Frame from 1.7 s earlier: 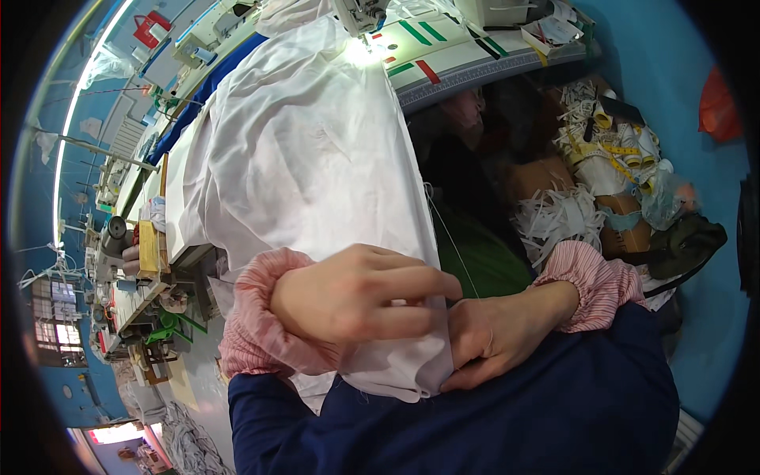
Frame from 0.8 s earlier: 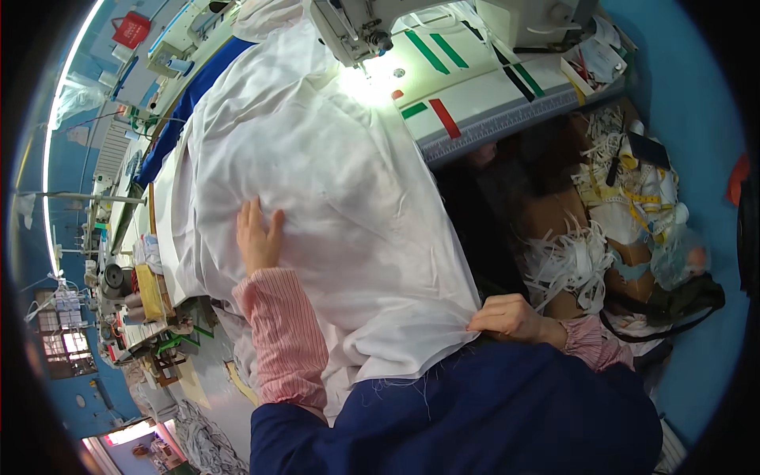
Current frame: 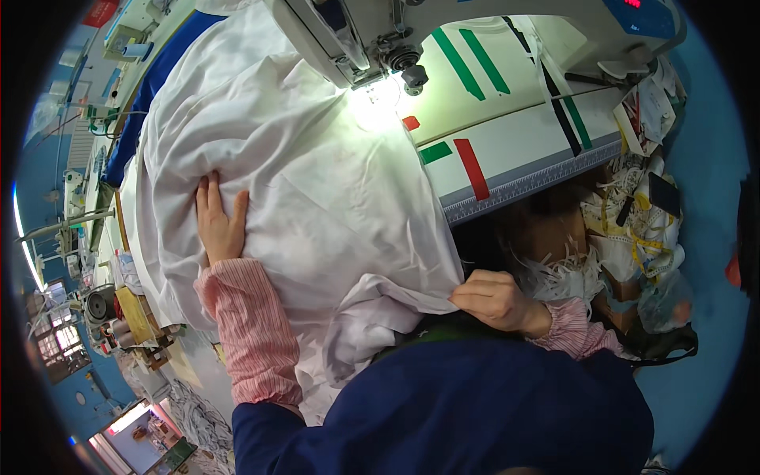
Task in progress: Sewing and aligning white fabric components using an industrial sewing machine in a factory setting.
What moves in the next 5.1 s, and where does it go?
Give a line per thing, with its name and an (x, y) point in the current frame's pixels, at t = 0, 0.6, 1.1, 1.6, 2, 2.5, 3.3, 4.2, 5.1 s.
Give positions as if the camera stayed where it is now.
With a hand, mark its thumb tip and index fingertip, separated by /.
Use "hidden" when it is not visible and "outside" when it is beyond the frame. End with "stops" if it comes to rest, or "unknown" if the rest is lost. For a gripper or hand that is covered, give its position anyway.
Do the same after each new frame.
large white fabric sheet: (309, 202) (300, 195) (297, 188) (298, 178) (273, 216) (309, 316) (334, 359) (290, 260) (306, 211)
left hand: (243, 192)/(212, 172) (222, 127)/(195, 119) (207, 95)/(214, 77) (205, 84)/(205, 61) (275, 179)/(250, 142) (335, 301)/(340, 291) (422, 416)/(435, 409) (433, 406)/(426, 400) (253, 233)/(216, 217)
right hand: (462, 305)/(457, 299) (441, 241)/(426, 236) (409, 164)/(395, 159) (415, 141)/(407, 120) (360, 314)/(355, 280) (427, 415)/(423, 405) (436, 421)/(439, 415) (408, 291)/(405, 288) (454, 306)/(445, 301)

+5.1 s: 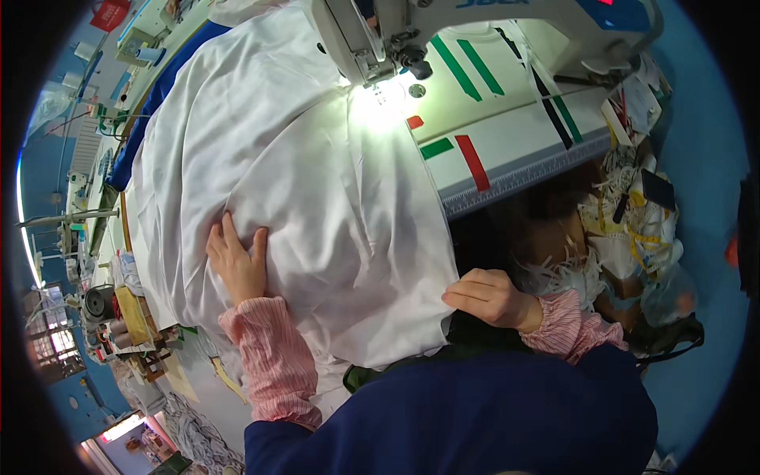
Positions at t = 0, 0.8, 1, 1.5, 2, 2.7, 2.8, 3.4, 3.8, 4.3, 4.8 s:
large white fabric sheet: (315, 208) (315, 191) (309, 187) (312, 193) (303, 244) (336, 422) (338, 441) (299, 460) (325, 275) (312, 204) (313, 185)
left hand: (260, 232)/(224, 215) (228, 138)/(217, 139) (229, 111)/(219, 109) (233, 76)/(216, 73) (246, 205)/(232, 181) outside outside outside (265, 243)/(235, 227) (225, 178)/(219, 184) (217, 134)/(210, 131)
right hand: (459, 300)/(450, 294) (434, 208)/(421, 199) (423, 180)/(408, 172) (403, 132)/(395, 116) (412, 408)/(393, 379) outside outside (359, 460)/(351, 465) (475, 374)/(473, 374) (468, 331)/(469, 324) (459, 288)/(454, 279)

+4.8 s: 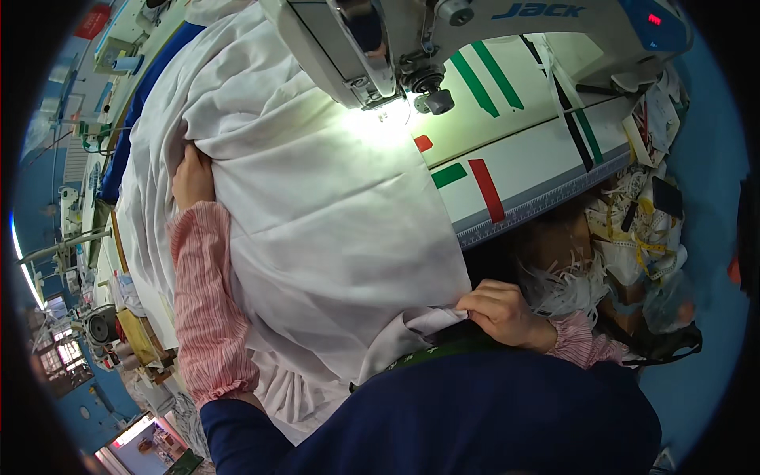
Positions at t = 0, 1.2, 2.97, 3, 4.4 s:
large white fabric sheet: (309, 208) (296, 186) (253, 368) (252, 369) (284, 300)
left hand: (202, 149)/(194, 146) (192, 83)/(178, 80) (293, 392)/(297, 383) (291, 392)/(298, 384) (287, 304)/(265, 282)
right hand: (467, 311)/(462, 304) (415, 176)/(412, 172) (376, 411)/(366, 417) (368, 412)/(355, 421) (453, 383)/(459, 396)

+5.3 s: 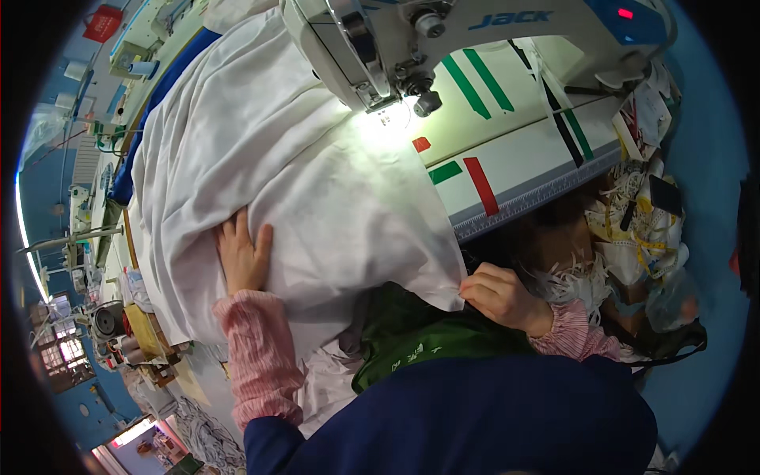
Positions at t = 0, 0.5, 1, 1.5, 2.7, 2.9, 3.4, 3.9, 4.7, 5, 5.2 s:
large white fabric sheet: (297, 190) (304, 191) (290, 167) (277, 143) (238, 157) (240, 148) (240, 139) (241, 137) (230, 146) (233, 137) (235, 134)
narrow white ribbon strip: (545, 93) (545, 93) (545, 93) (545, 93) (545, 93) (545, 93) (540, 82) (506, 184) (409, 112) (401, 115) (398, 119)
left hand: (266, 228)/(241, 205) (248, 173)/(227, 146) (240, 121)/(225, 96) (239, 86)/(226, 70) (389, 192)/(390, 176) (390, 193)/(396, 166) (377, 178)/(378, 151) (469, 211)/(495, 182) (355, 144)/(366, 133) stops
right hand: (468, 296)/(470, 293) (459, 253)/(457, 249) (427, 188)/(436, 182) (426, 154)/(412, 144) (419, 160)/(418, 154) (419, 158)/(419, 154) (503, 115)/(512, 104) (513, 203)/(517, 201) (465, 107)/(458, 99) (444, 112)/(437, 96) (420, 142)/(432, 120)

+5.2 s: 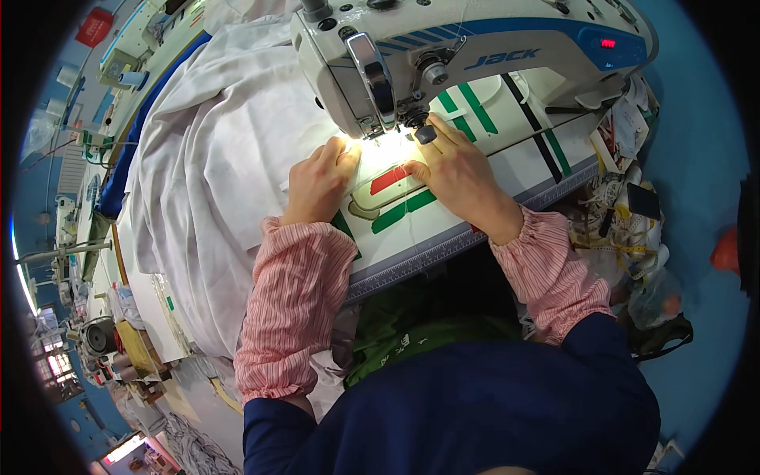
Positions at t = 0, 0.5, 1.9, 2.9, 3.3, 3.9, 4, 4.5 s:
large white fabric sheet: (232, 154) (231, 159) (228, 155) (229, 149) (224, 148) (215, 128) (211, 130) (249, 188)
narrow white ribbon strip: (388, 142) (391, 143) (382, 144) (373, 152) (372, 151) hidden hidden hidden
left hand: (344, 167)/(357, 150) (343, 168)/(355, 152) (341, 164)/(350, 151) (333, 151)/(340, 146) (329, 150)/(339, 141) (281, 176)/(306, 149) (295, 171)/(324, 150) (375, 201)/(362, 168)
right hand: (409, 164)/(420, 142) (418, 152)/(430, 118) (411, 127)/(413, 122) (412, 152)/(403, 141) (410, 151)/(404, 142) (289, 218)/(283, 208) (293, 224)/(285, 212) (429, 252)/(420, 246)

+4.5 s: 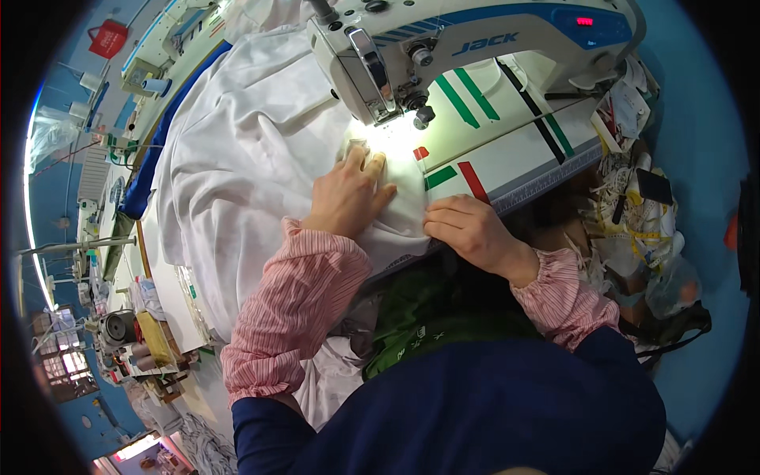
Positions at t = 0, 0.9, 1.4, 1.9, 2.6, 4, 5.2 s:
large white fabric sheet: (273, 172) (263, 243) (324, 286) (344, 294) (328, 237) (331, 251) (329, 229)
left hand: (389, 188)/(377, 158) (275, 267)/(267, 257) (263, 233)/(233, 218) (347, 246)/(328, 216) (316, 181)/(296, 154) (366, 202)/(353, 169) (304, 119)/(294, 98)
right hand: (441, 233)/(432, 227) (340, 233)/(330, 223) (458, 423)/(458, 416) (485, 400)/(490, 392) (473, 331)/(470, 329) (455, 337)/(443, 333) (450, 334)/(445, 337)

